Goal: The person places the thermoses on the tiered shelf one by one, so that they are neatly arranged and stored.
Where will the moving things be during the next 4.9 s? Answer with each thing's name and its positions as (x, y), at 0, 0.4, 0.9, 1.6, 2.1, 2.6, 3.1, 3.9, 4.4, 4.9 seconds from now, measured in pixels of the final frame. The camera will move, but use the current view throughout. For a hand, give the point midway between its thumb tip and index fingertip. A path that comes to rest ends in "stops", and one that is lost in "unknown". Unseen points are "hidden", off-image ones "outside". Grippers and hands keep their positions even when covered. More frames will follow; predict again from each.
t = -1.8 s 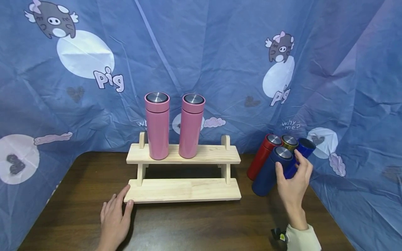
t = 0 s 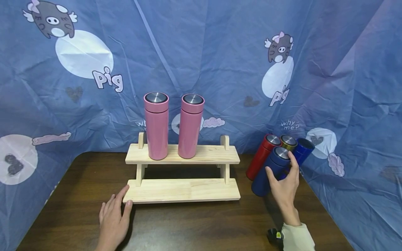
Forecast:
matte navy thermos with silver top: (269, 172) (271, 171) (272, 168) (265, 156) (250, 145) (234, 138) (225, 130) stops
right hand: (272, 158) (275, 157) (276, 156) (270, 141) (255, 129) (237, 121) (227, 114) (225, 113) (225, 113) (227, 115)

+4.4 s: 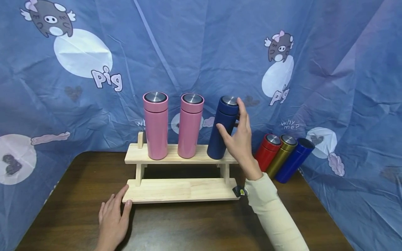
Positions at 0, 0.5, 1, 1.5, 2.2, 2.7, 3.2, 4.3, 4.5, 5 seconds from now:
right hand: (225, 113) (227, 115) (243, 120) (270, 136) (296, 152) (303, 152) (297, 148) (293, 149) (294, 149) (296, 150)

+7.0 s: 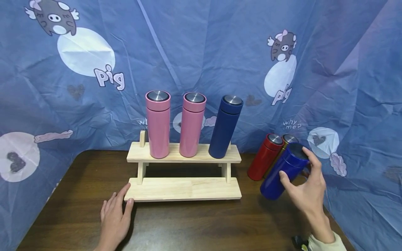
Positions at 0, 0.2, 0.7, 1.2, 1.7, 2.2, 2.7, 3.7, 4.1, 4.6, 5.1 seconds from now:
glossy blue thermos with black top: (284, 172) (277, 174) (249, 179) (228, 180) (208, 179) (188, 174) (173, 171) (156, 166) (154, 166) stops
right hand: (287, 159) (280, 159) (250, 165) (229, 165) (208, 164) (187, 159) (172, 157) (156, 154) (154, 154) (153, 154) (158, 157)

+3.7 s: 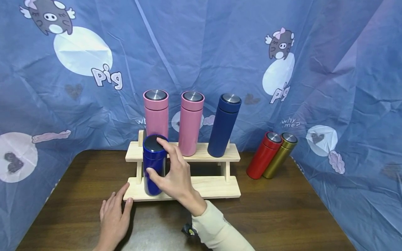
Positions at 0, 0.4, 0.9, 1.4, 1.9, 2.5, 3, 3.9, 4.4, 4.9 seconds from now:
right hand: (154, 153) (153, 153) (151, 153) (156, 157) (172, 160) (202, 159) (232, 148) (273, 141) (282, 142) (288, 146)

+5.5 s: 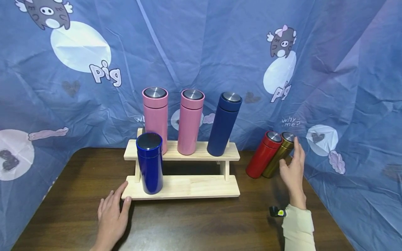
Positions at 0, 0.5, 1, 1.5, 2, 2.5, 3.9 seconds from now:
gold thermos: (279, 155) (279, 156) (281, 158) (281, 159) (284, 161) (289, 160) (254, 163)
right hand: (283, 148) (284, 147) (286, 148) (287, 149) (288, 147) (294, 145) (260, 145)

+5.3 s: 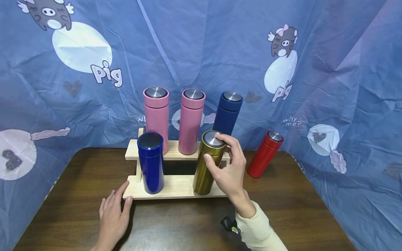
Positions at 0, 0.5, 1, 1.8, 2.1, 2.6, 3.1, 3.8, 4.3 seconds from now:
gold thermos: (209, 163) (196, 163) (189, 165) stops
right hand: (209, 143) (196, 146) (190, 147) (189, 148) (190, 148) (205, 144) (232, 141) (256, 140) (267, 140)

